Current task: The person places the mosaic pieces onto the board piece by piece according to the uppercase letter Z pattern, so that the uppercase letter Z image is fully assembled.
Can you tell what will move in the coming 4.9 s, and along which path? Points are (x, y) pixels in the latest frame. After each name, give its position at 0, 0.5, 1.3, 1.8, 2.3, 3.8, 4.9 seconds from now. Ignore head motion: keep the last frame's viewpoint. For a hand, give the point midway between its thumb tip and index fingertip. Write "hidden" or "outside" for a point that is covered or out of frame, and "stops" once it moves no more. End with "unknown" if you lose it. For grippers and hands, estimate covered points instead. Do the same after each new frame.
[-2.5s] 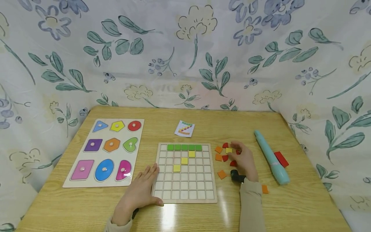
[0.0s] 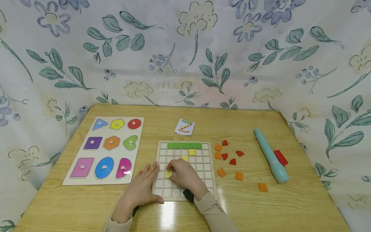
red quarter-circle tile: (225, 143) (225, 143) (225, 142) (224, 145) (225, 148) (200, 153) (198, 153)
right hand: (164, 175) (185, 156) (220, 141) (218, 144) (222, 147) (193, 151) (197, 147)

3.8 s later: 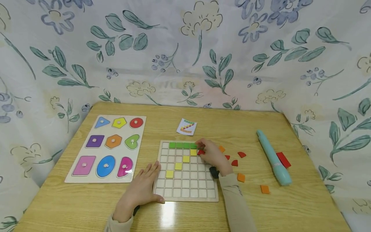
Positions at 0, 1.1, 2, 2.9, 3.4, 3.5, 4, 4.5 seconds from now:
red quarter-circle tile: (242, 155) (242, 155) (242, 154) (227, 149) (216, 149) (213, 150) (194, 158) (193, 158)
orange square tile: (241, 178) (241, 178) (241, 178) (233, 181) stops
right hand: (195, 149) (198, 146) (236, 154) (224, 149) (214, 146) (211, 147) (192, 155) (190, 156)

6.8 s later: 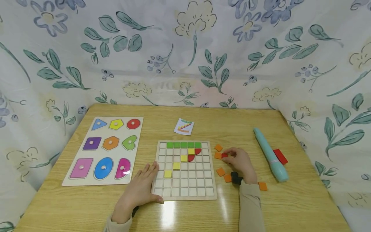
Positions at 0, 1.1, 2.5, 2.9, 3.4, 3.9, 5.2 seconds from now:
red quarter-circle tile: (224, 155) (207, 154) (184, 165) stops
right hand: (220, 156) (206, 151) (182, 162) (199, 154) (229, 154) (230, 160) (227, 160)

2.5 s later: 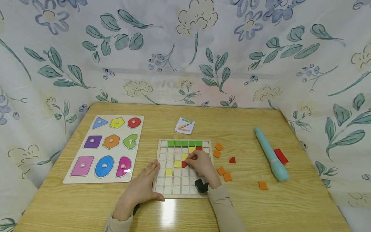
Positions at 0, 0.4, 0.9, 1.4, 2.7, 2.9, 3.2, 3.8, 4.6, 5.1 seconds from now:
red quarter-circle tile: (232, 160) (232, 160) (232, 160) (233, 160) (230, 157) (229, 157) (227, 153) (211, 151) (183, 166) (175, 171)
right hand: (183, 161) (199, 153) (230, 153) (231, 160) (227, 159) (226, 159) (224, 154) (210, 150) (178, 163) (172, 168)

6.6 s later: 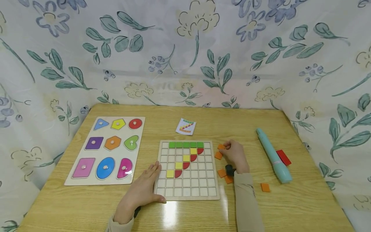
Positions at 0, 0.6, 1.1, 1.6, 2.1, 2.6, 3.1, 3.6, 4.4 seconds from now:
orange square tile: (221, 148) (221, 149) (187, 165) (173, 179) (170, 183) stops
right hand: (218, 149) (217, 151) (184, 168) (170, 181) (167, 184) (175, 171) (216, 155) (217, 157) (209, 157)

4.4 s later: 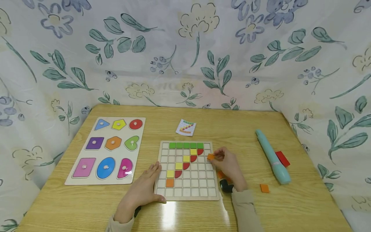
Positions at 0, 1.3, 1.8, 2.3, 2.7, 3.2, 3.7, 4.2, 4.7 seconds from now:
orange square tile: (211, 157) (178, 182) stops
orange square tile: (221, 174) (221, 174) (221, 174) (221, 174) (220, 174) (220, 170) (193, 178) (186, 183) (187, 183)
right hand: (209, 158) (175, 183) (187, 177) (216, 172) (218, 174) (217, 170) (190, 179) (182, 183) (185, 183)

